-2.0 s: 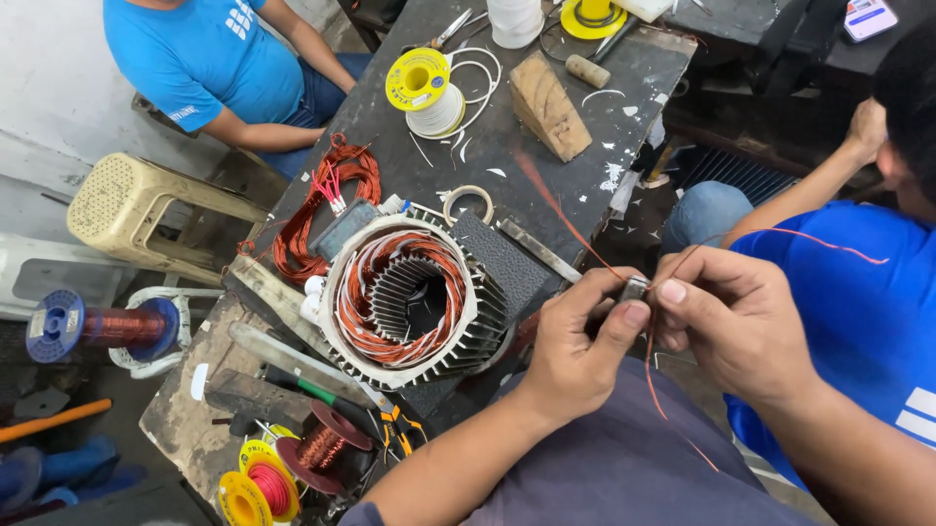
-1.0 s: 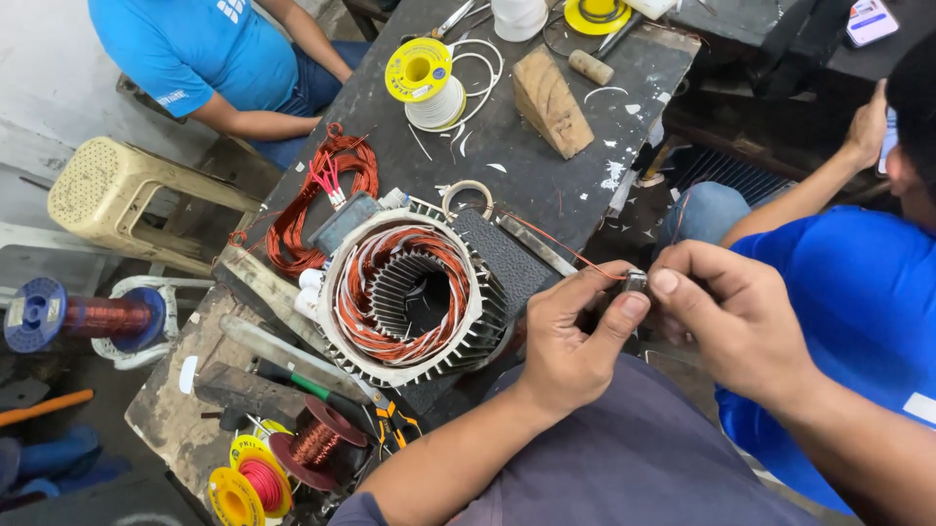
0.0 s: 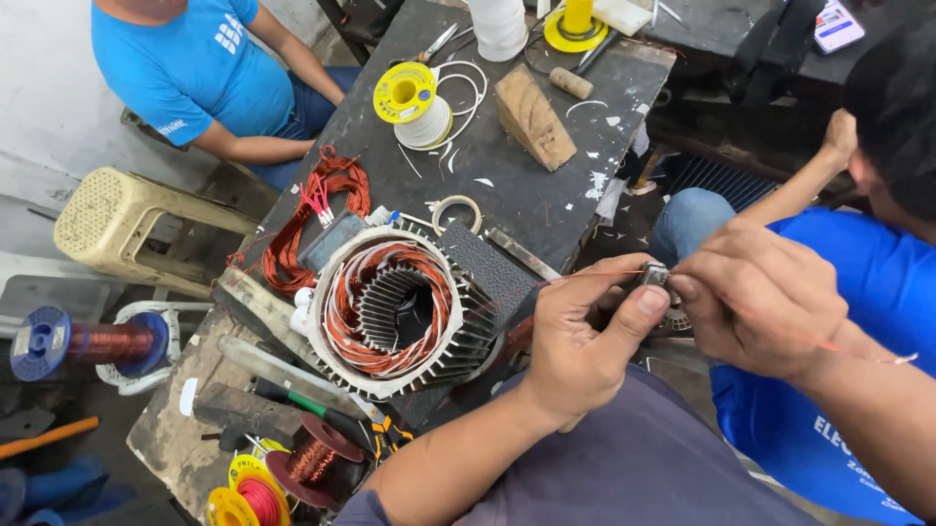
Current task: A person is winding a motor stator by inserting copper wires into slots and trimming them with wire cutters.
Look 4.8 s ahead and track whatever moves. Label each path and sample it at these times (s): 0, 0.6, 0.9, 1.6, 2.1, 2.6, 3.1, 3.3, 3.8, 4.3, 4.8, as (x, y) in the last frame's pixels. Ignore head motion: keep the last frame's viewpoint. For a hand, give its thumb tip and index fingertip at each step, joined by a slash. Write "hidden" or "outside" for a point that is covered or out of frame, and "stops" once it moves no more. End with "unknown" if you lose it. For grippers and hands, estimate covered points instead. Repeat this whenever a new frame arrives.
twisted length of copper wire: (668, 276) (682, 206) (675, 163) (623, 159) (581, 263) (573, 273) (570, 283) (562, 285) (518, 283) (416, 275) (444, 245)
steel pliers with beige handles: (651, 282) (630, 280) (607, 269) (551, 244) (510, 225) (510, 225) (510, 225) (510, 225) (510, 225) (527, 219) (584, 270)
left hand: (654, 294)/(656, 270) (663, 282)/(656, 230) (589, 221)/(582, 196) (618, 199)/(621, 156) (578, 272)/(549, 286) (550, 284)/(549, 283) (550, 290)/(553, 290) (538, 292)/(540, 292) (504, 292)/(505, 290) (406, 290)/(408, 278) (426, 262)/(428, 260)
right hand: (683, 275)/(684, 272) (714, 206)/(706, 228) (700, 163)/(690, 185) (624, 163)/(627, 184) (588, 241)/(608, 270) (589, 279)/(573, 269) (598, 290)/(584, 285) (596, 296)/(585, 295) (586, 209)/(578, 206) (508, 243)/(535, 229) (617, 307)/(595, 303)

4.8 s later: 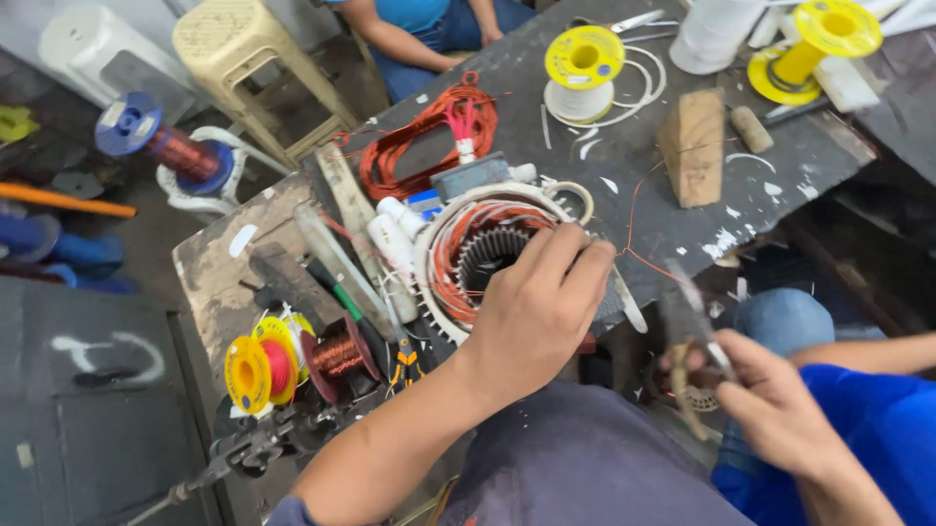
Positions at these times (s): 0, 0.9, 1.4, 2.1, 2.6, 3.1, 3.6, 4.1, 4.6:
twisted length of copper wire: (626, 250) (634, 274) (647, 268) (688, 254) (663, 280) (695, 293) (709, 275) (714, 235) (824, 248)
steel pliers with beige handles: (695, 329) (647, 326) (655, 328) (665, 296) (674, 311) (673, 313) (682, 303) (692, 263) (779, 268)
left hand: (596, 257)/(600, 256) (604, 275)/(592, 288) (621, 281)/(618, 273) (646, 296)/(658, 254) (638, 266)/(647, 259) (639, 284)/(647, 276) (681, 312)/(683, 263) (705, 286)/(724, 276) (768, 300)/(788, 296)
right hand: (709, 380)/(691, 366) (664, 389)/(639, 369) (664, 378)/(652, 374) (645, 329)/(647, 338) (658, 335)/(641, 316) (658, 319)/(652, 319) (661, 316)/(651, 309) (656, 345)/(661, 331) (757, 365)/(759, 361)

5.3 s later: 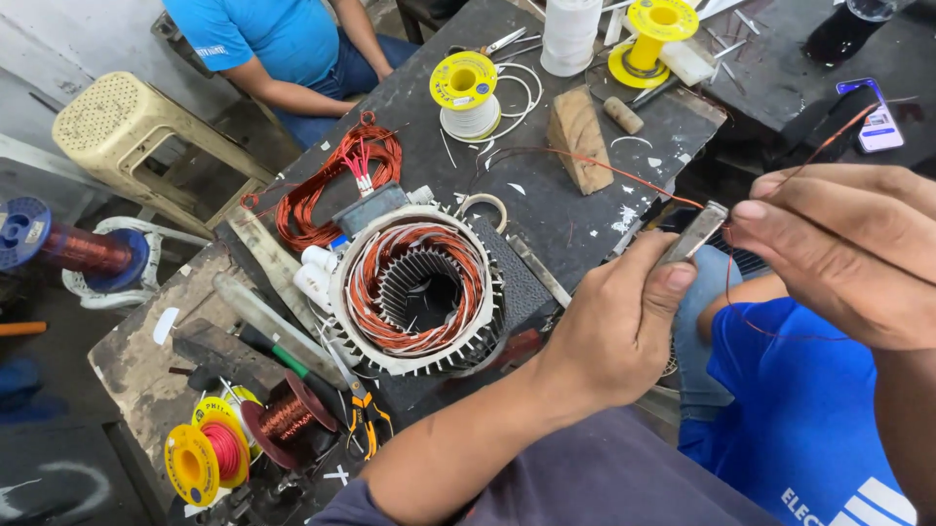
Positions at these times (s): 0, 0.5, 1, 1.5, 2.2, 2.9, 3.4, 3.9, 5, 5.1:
twisted length of copper wire: (728, 215) (723, 215) (732, 224) (717, 232) (708, 217) stops
steel pliers with beige handles: (690, 240) (682, 240) (683, 245) (671, 249) (664, 240) (680, 244) (672, 236) (683, 237) stops
left hand: (678, 265)/(689, 265) (680, 266)/(687, 260) (686, 274)/(667, 245) (672, 276)/(660, 253) (668, 268)/(648, 242) (680, 272)/(661, 259) (671, 264)/(652, 254) (678, 263)/(665, 262) stops
right hand: (734, 237)/(741, 205) (719, 227)/(736, 202) (745, 217)/(735, 260) (730, 233)/(740, 226) (724, 222)/(707, 244) (736, 223)/(737, 232) (740, 215)/(734, 239) (710, 223)/(731, 206) (716, 225)/(732, 213) (718, 224)/(731, 213)

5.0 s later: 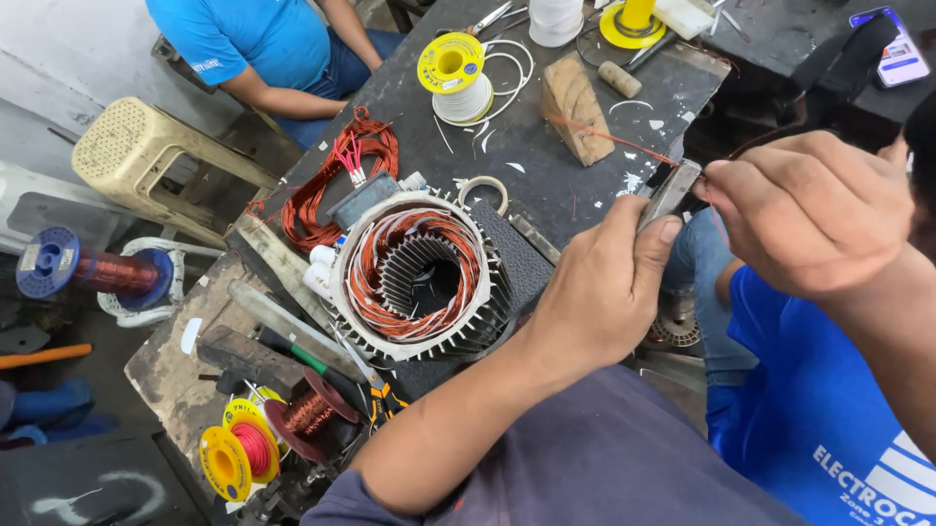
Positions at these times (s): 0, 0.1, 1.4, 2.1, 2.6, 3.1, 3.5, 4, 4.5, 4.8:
twisted length of copper wire: (701, 174) (699, 173) (680, 109) (579, 194) (485, 244) (486, 313) (488, 395) (455, 451) (474, 469) (501, 436)
steel pliers with beige handles: (667, 197) (667, 198) (546, 199) stops
left hand: (668, 228)/(658, 232) (666, 228)/(657, 233) (569, 210)/(550, 181) (544, 201)/(550, 212) (467, 262)/(475, 256) (471, 329)/(462, 351) (447, 408)/(463, 396) (447, 461)/(466, 474) (481, 472)/(492, 477) (480, 446)/(491, 451)
right hand: (703, 181)/(720, 167) (707, 180)/(721, 167) (696, 103)/(681, 128) (596, 195)/(600, 210) (611, 263)/(574, 243) (501, 317)/(493, 296) (508, 391)/(500, 381) (457, 448)/(478, 452) (456, 470)/(483, 472) (511, 433)/(541, 435)

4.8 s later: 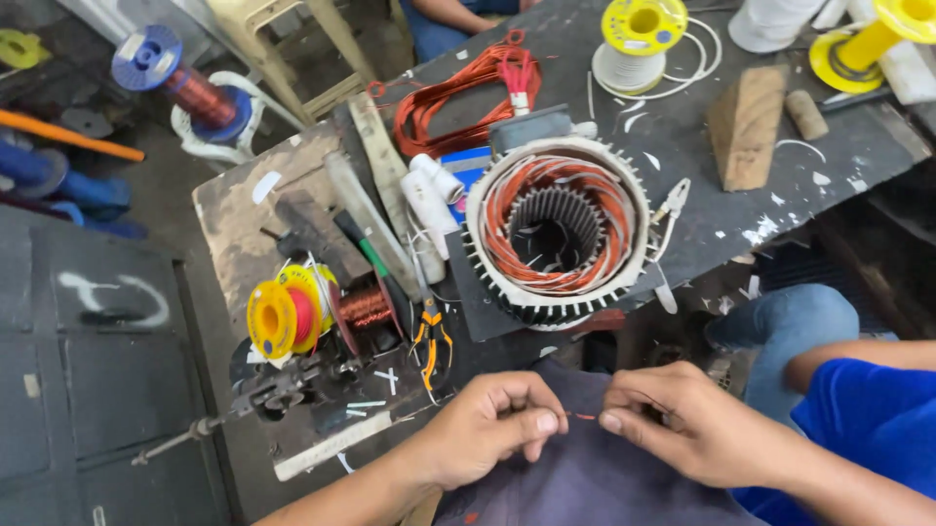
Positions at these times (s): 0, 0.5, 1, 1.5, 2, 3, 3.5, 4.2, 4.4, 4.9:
twisted length of copper wire: (584, 416) (629, 411) (627, 383) (603, 383) (625, 405) (639, 372) (652, 379) (663, 394) (659, 389) (655, 377)
left hand: (558, 417)/(564, 425) (575, 396)/(580, 409) (579, 386)/(592, 404) (590, 395)/(601, 400) (601, 403)/(609, 405) (624, 372)/(614, 380) (631, 382)/(625, 395) (643, 397)/(647, 403) (645, 397)/(647, 390) (630, 382)/(637, 382)
right hand: (601, 419)/(626, 433) (703, 439)/(727, 461) (723, 386)/(680, 380) (669, 410)/(608, 384) (640, 415)/(629, 388) (639, 356)/(651, 391) (664, 387)/(666, 364) (676, 398)/(673, 394) (664, 380)/(676, 403) (668, 394)/(673, 376)

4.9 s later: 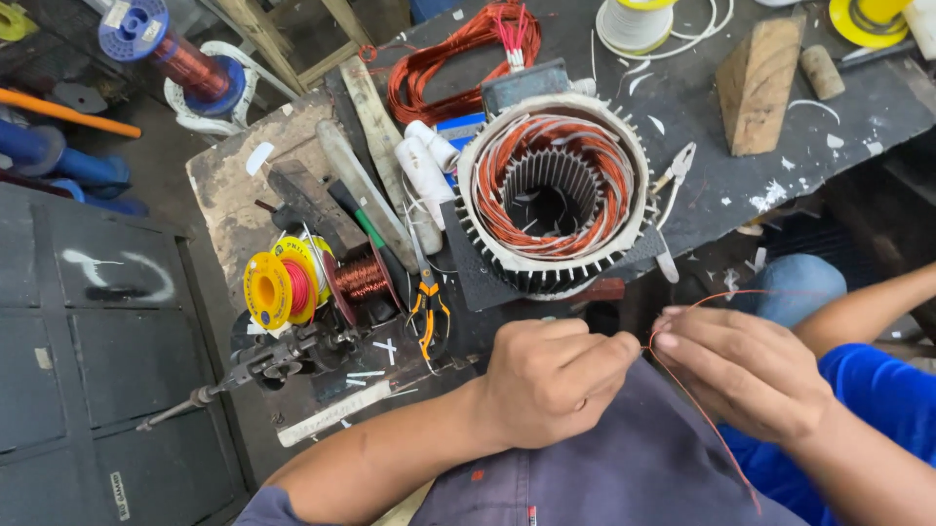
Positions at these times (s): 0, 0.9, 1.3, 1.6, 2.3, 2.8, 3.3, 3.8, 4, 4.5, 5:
twisted length of copper wire: (648, 346) (637, 357) (645, 359) (647, 347) (647, 333) (650, 334) (647, 294) (690, 230) (700, 210) (673, 266) (571, 366)
left hand: (622, 351)/(628, 351) (619, 358)/(619, 356) (620, 357)/(625, 360) (627, 349)/(629, 356) (622, 334)/(626, 328) (639, 342)/(632, 336) (633, 312)/(633, 303) (590, 243)/(593, 243) (599, 243)/(593, 265) (654, 306)/(652, 301) (576, 374)/(566, 378)
right hand: (661, 363)/(666, 345) (641, 339)/(666, 377) (655, 363)/(655, 343) (663, 355)/(662, 341) (663, 339)/(664, 318) (656, 325)/(672, 345) (679, 321)/(654, 290) (759, 219)/(749, 217) (794, 172)/(758, 175) (756, 203)/(722, 188) (609, 366)/(572, 349)

